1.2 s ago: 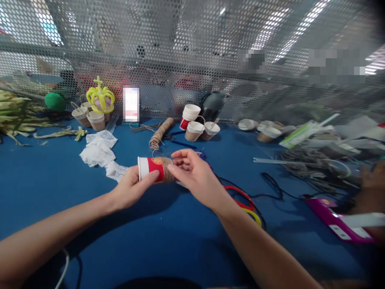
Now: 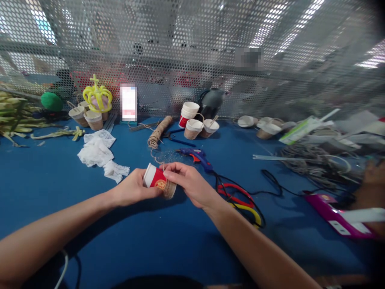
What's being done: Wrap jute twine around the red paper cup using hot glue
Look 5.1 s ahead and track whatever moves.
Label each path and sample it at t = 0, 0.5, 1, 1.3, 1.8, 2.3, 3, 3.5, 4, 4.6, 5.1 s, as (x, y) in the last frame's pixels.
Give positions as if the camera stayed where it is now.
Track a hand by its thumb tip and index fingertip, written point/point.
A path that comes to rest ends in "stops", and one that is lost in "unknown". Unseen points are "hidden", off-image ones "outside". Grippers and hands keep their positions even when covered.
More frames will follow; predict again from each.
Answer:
left hand: (164, 192)/(162, 190) (164, 192)/(164, 192) (159, 193)/(157, 196) (163, 194)/(159, 193) (163, 189)/(159, 187) (164, 191)/(160, 187) (165, 194)/(162, 190) (162, 188)/(156, 192) (163, 191)/(157, 193) (162, 190)/(157, 190) (161, 195)/(156, 195)
right hand: (164, 173)/(166, 174) (167, 171)/(169, 171) (165, 169)/(158, 170) (165, 172)/(167, 176) (167, 170)/(171, 173) (166, 170)/(170, 174) (167, 170)/(170, 174) (166, 172)/(167, 177) (166, 172)/(166, 178) (163, 175)/(164, 179) (167, 170)/(159, 175)

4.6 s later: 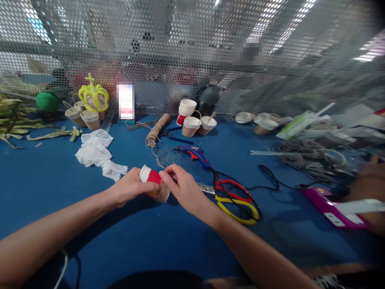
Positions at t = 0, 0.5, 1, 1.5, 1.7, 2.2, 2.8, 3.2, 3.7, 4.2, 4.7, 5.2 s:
red paper cup partly wrapped in twine: (155, 183) (158, 184) (166, 204) (165, 201) (161, 188) (156, 180) (153, 176) stops
blue hot glue gun: (194, 153) (194, 153) (194, 153) (194, 153) (194, 153) (198, 144) (192, 173) (191, 177) (191, 178) (192, 176) (191, 177) (191, 180)
jute twine strand: (159, 165) (161, 167) (139, 165) (145, 168) (146, 158) stops
left hand: (160, 188)/(155, 188) (159, 192)/(154, 193) (164, 217)/(159, 215) (167, 213)/(161, 213) (165, 198)/(160, 199) (159, 189)/(153, 190) (157, 184)/(158, 185) stops
right hand: (161, 173)/(163, 177) (165, 168)/(157, 173) (136, 164)/(135, 164) (147, 164)/(153, 171) (183, 149)/(184, 154) (196, 156)/(197, 152) (187, 184)/(198, 195) (186, 187)/(200, 197) (187, 189)/(187, 192) (190, 190)/(187, 192) (190, 188)/(188, 192) (194, 191)/(187, 194)

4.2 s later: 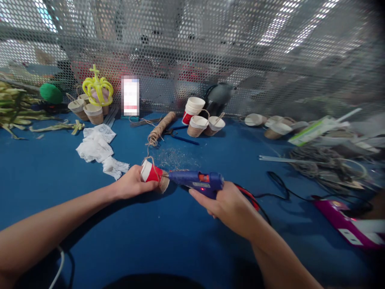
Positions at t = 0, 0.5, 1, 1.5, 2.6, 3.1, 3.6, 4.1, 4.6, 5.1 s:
right hand: (193, 194)/(190, 195) (193, 191)/(190, 195) (198, 196)/(189, 197) (197, 195)/(191, 195) (194, 190)/(202, 204) (190, 186)/(208, 203) (199, 194)/(193, 195) (196, 195)/(191, 197) (194, 194)/(197, 199) (193, 191)/(198, 199)

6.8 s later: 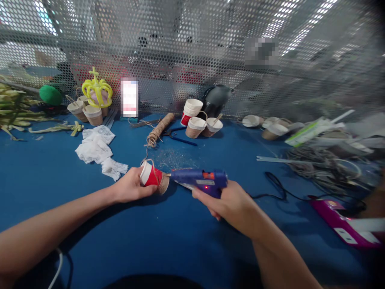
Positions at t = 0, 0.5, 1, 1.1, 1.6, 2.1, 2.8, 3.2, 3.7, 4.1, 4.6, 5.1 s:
red paper cup partly wrapped in twine: (154, 177) (154, 176) (155, 178) (156, 179) (157, 182) (158, 185) (158, 184) (157, 184) (158, 190) (158, 187) stops
blue hot glue gun: (201, 179) (203, 151) (196, 153) stops
jute twine strand: (146, 158) (146, 158) (146, 158) (146, 158) (170, 164) (169, 165) (169, 164) (174, 163) (176, 163) (173, 163) (173, 163) (170, 164)
left hand: (156, 187)/(154, 187) (156, 186)/(150, 184) (156, 188)/(151, 187) (157, 190)/(153, 188) (161, 193)/(153, 193) (162, 197)/(153, 197) (159, 196)/(149, 200) (159, 193)/(154, 196) (159, 188)/(153, 192) (161, 190)/(156, 192) (161, 195)/(154, 197) (161, 197)/(152, 200)
right hand: (193, 190)/(203, 206) (199, 152)/(203, 164) (180, 154)/(186, 161) (162, 165)/(165, 166) (168, 164)/(170, 168) (166, 165)/(169, 170) (167, 166)/(171, 171) (171, 162)/(174, 168) (174, 162)/(177, 168) (171, 161)/(174, 168) (171, 162)/(175, 168) (168, 165)/(172, 172)

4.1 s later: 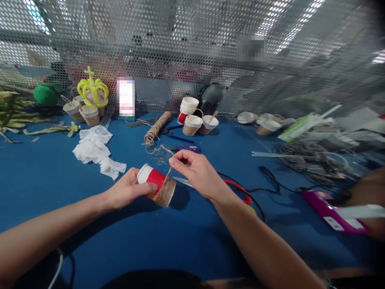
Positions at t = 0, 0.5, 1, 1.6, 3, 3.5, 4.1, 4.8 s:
red paper cup partly wrapped in twine: (156, 185) (157, 185) (157, 183) (157, 183) (149, 169) (148, 168) (151, 166) (155, 179)
jute twine strand: (171, 161) (171, 160) (168, 161) (164, 162) (145, 150) (145, 150) (145, 150) (154, 160)
left hand: (159, 187)/(155, 189) (160, 192)/(152, 194) (159, 193)/(151, 197) (158, 195)/(148, 201) (153, 162)/(156, 164) (151, 160)/(155, 161) (154, 163)/(156, 164) (159, 183)/(154, 187)
right hand: (169, 159)/(172, 165) (169, 160)/(173, 165) (166, 162)/(170, 169) (163, 166)/(167, 172) (162, 169)/(160, 169) (159, 172)/(160, 166) (165, 164)/(169, 169) (160, 167)/(157, 167)

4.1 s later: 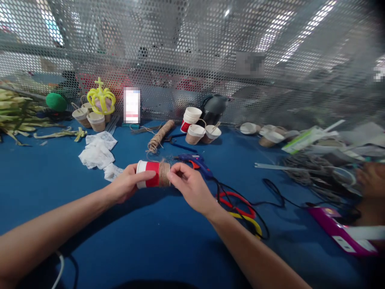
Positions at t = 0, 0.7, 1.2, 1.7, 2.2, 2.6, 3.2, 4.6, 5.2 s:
red paper cup partly wrapped in twine: (154, 174) (158, 188) (159, 189) (158, 186) (158, 184) (156, 186) (162, 198) (153, 177) (151, 177)
blue hot glue gun: (197, 161) (197, 161) (197, 161) (197, 161) (197, 161) (197, 161) (197, 161) (200, 155) (189, 176)
jute twine strand: (148, 157) (157, 169) (166, 168) (167, 167) (167, 167) (162, 169) (161, 176) (139, 161) (139, 161)
left hand: (157, 172)/(159, 172) (162, 192)/(156, 196) (162, 194)/(157, 196) (161, 192)/(158, 191) (161, 191)/(158, 191) (159, 187)/(151, 194) (163, 197)/(151, 206) (155, 174)/(144, 187) (152, 171)/(147, 183)
right hand: (168, 173)/(171, 179) (163, 176)/(160, 176) (164, 175)/(167, 178) (165, 172)/(168, 176) (166, 172)/(168, 177) (163, 175)/(164, 179) (162, 177)/(161, 177) (198, 167)/(201, 166) (181, 188)/(185, 190)

